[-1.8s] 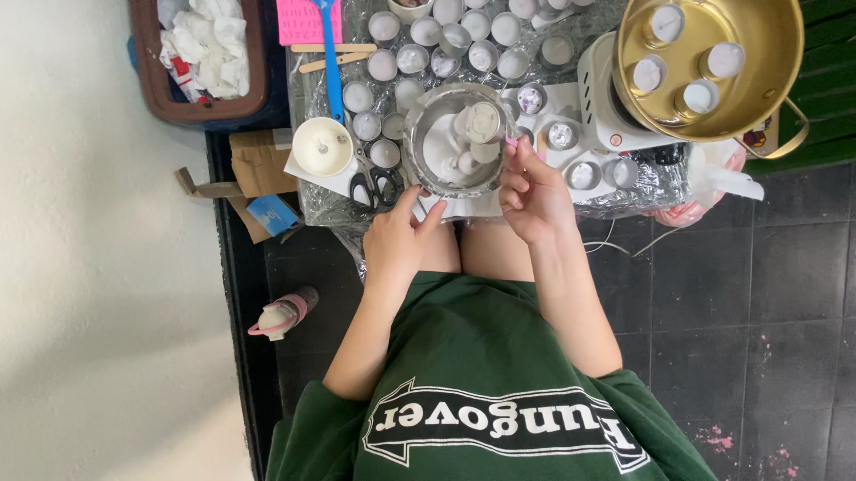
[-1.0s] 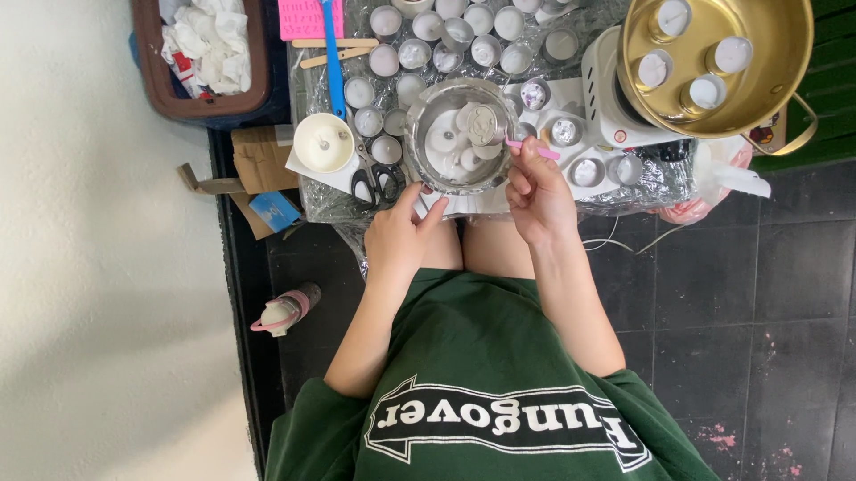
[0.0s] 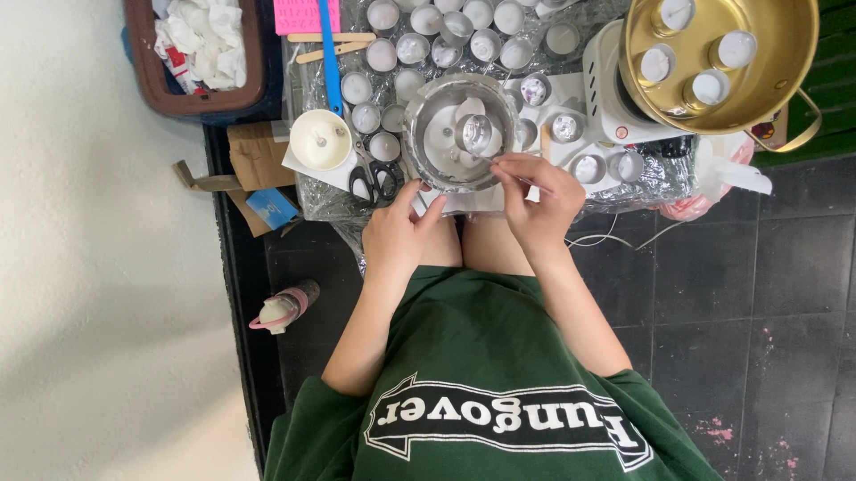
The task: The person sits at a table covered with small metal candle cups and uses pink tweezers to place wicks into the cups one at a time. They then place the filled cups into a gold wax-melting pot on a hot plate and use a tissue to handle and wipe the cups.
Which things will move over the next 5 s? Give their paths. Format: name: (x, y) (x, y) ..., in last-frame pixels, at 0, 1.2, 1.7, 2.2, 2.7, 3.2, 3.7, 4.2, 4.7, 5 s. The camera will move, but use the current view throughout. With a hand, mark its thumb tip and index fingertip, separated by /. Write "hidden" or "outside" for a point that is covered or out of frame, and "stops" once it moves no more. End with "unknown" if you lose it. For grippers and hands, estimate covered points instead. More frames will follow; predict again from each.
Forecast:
pink tweezers: (515, 171) (578, 146) (531, 60) (541, 79) (735, 254) (788, 152) (748, 64) (722, 46) (723, 69) (722, 71)
small metal candle cup: (475, 132) (538, 90) (500, 36) (491, 45) stops
small metal candle cup: (709, 87) (709, 87) (709, 87) (709, 87) (709, 87) (709, 87) (709, 87) (695, 80) stops
left hand: (443, 201)/(426, 190) (430, 208)/(411, 196) (415, 224)/(395, 205) (418, 223)/(399, 206) (422, 214)/(400, 196) stops
right hand: (498, 161)/(505, 167) (557, 126)/(565, 135) (509, 56)/(524, 59) (518, 72)/(533, 66) (710, 221)/(741, 228) (766, 151)/(786, 150) (720, 85)/(749, 76) (692, 70)/(720, 64) (698, 89)/(715, 85) (695, 90)/(714, 86)

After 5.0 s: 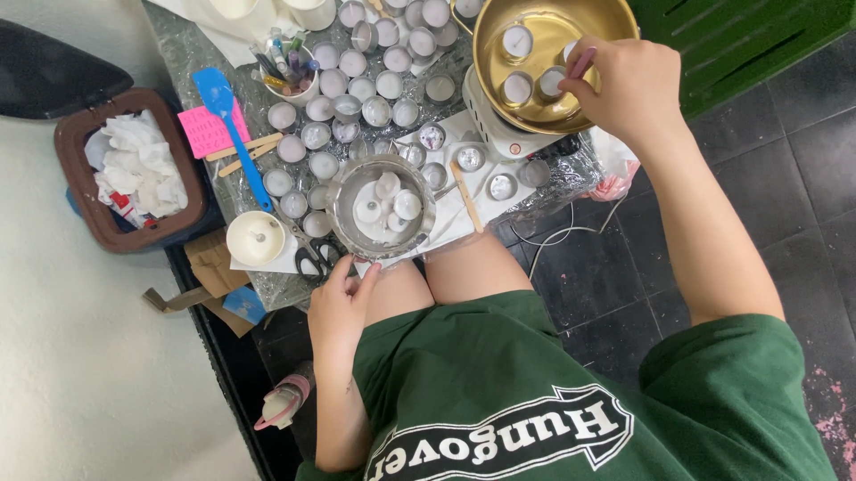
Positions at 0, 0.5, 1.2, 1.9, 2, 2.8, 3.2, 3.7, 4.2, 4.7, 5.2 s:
pink tweezers: (579, 64) (591, 67) (631, 105) (614, 136) (617, 127) (482, 225) (472, 227) (623, 204) (589, 182) (592, 183) (575, 191)
small metal candle cup: (554, 83) (561, 71) (590, 91) (563, 110) (567, 104) (454, 210) stops
left hand: (377, 269)/(355, 260) (376, 268)/(355, 258) (379, 267)/(360, 265) (384, 270)/(365, 266) (385, 271)/(367, 268) (382, 269)/(366, 269) (381, 270)/(365, 269) (388, 268)/(375, 270) stops
right hand: (566, 86)/(579, 78) (572, 81)/(591, 75) (609, 110)/(625, 109) (585, 135)/(600, 135) (587, 122)/(606, 127) (469, 223)/(480, 222) (460, 233)/(468, 226) (610, 186)/(598, 183) (563, 158)/(586, 165) (569, 159)/(590, 166) (563, 165)/(584, 162)

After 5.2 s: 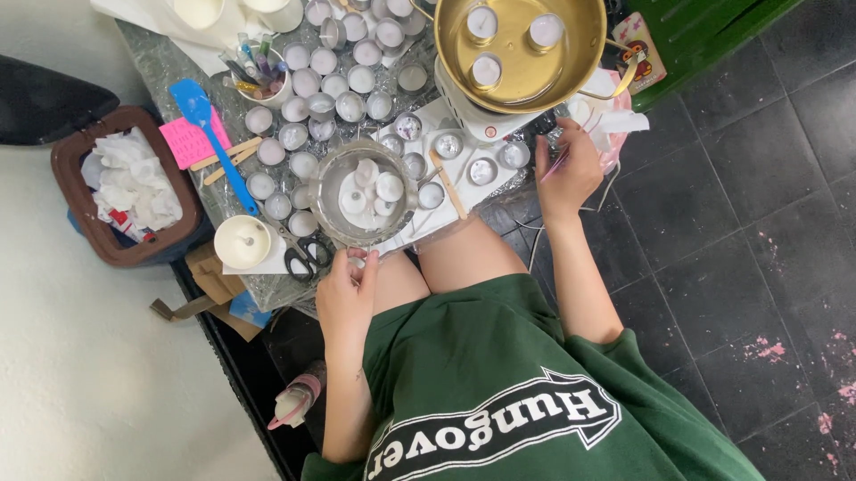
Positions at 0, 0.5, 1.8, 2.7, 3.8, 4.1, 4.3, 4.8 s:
pink tweezers: (555, 164) (564, 158) (460, 219) (473, 195) (405, 187) (414, 187) (418, 185) (423, 186)
small metal candle cup: (431, 195) (431, 195) (427, 197) (419, 173) (371, 181) (369, 180) (372, 180) (378, 180)
right hand: (541, 139)/(560, 133) (545, 129)/(567, 140) (450, 221)/(451, 210) (455, 193)/(464, 191) (415, 180)/(419, 182) (416, 179)/(419, 181) (419, 179)/(425, 178) (422, 179)/(428, 182)

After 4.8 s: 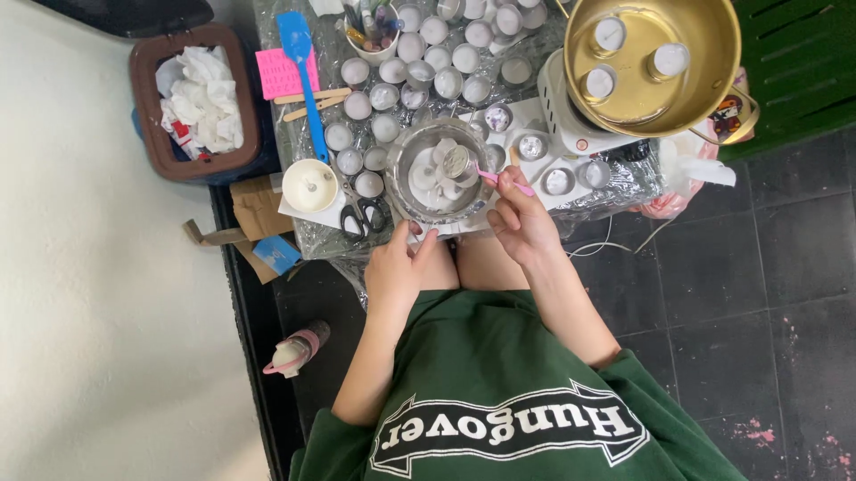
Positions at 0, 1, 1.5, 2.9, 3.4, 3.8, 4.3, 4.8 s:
pink tweezers: (504, 182) (532, 162) (487, 127) (706, 210) (794, 107) (747, 54) (720, 49) (710, 49)
small metal candle cup: (460, 163) (497, 122) (458, 112) (456, 122) stops
left hand: (435, 235)/(416, 233) (413, 253)/(396, 249) (412, 256)/(397, 253) (415, 253)/(398, 251) (413, 254)/(397, 256) stops
right hand: (507, 175)/(510, 180) (517, 151)/(527, 156) (469, 126)/(478, 122) (679, 201)/(708, 200) (776, 125)/(793, 102) (729, 83)/(745, 69) (709, 76)/(724, 65) (696, 76)/(717, 64)

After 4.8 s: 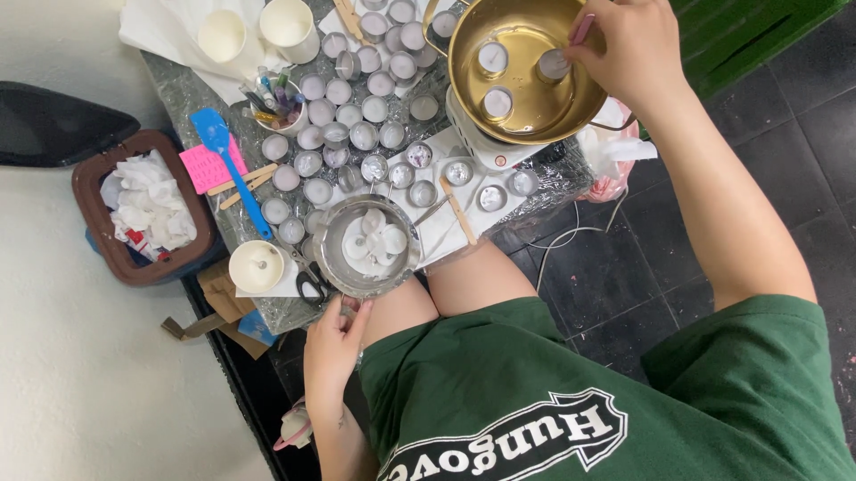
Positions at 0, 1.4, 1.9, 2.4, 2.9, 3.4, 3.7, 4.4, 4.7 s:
pink tweezers: (580, 33) (527, 90) (542, 88) (563, 92) (478, 204) (453, 236) (462, 232) (431, 218) (427, 215)
small metal candle cup: (498, 103) (498, 100) (514, 94) (526, 88) (447, 192) (427, 228) (433, 227) (384, 221) (386, 213)
small metal candle cup: (554, 64) (538, 81) stops
left hand: (368, 305)/(356, 311) (372, 304)/(359, 312) (371, 304)/(358, 310) (370, 301)/(357, 306) (371, 298)/(358, 306) (374, 298)/(360, 306) (375, 297)/(361, 305) (382, 290)/(367, 299) (380, 290)/(366, 299)
right hand: (578, 60)/(590, 45) (518, 110)/(527, 100) (530, 102)/(546, 95) (563, 98)/(568, 97) (468, 204)/(472, 205) (448, 240)/(453, 238) (457, 237)/(465, 234) (428, 215)/(432, 220) (433, 208)/(432, 216)

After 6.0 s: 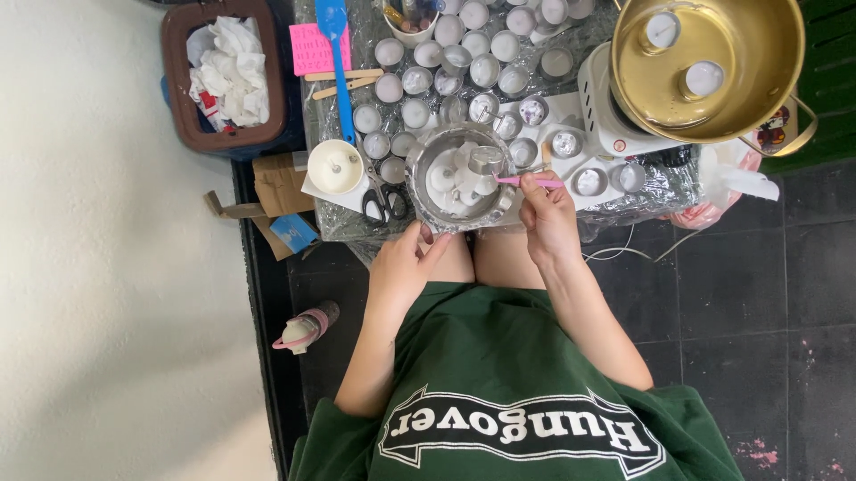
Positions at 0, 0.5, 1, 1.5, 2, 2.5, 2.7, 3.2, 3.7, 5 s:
pink tweezers: (527, 182) (585, 205) (568, 222) (584, 220) (589, 208) (597, 211) (588, 210) (586, 192) (594, 201) (543, 219)
small metal candle cup: (486, 160) (536, 167) (542, 187) (538, 189) (538, 189) (538, 189) (538, 189) (538, 189) (538, 189) (532, 195)
left hand: (448, 237)/(427, 243) (450, 236)/(428, 240) (449, 236)/(428, 239) (448, 236)/(427, 240) (449, 236)/(428, 240) (448, 231)/(429, 235) (448, 234)/(429, 233) (450, 234)/(429, 230) (424, 228)/(403, 208) (518, 253)/(504, 230)
right hand: (529, 175)/(529, 184) (574, 194)/(581, 206) (559, 215)/(566, 217) (565, 212)/(578, 212) (575, 203)/(591, 200) (580, 208)/(597, 205) (572, 207)/(588, 202) (574, 199)/(589, 187) (581, 205)/(596, 193) (532, 216)/(544, 213)

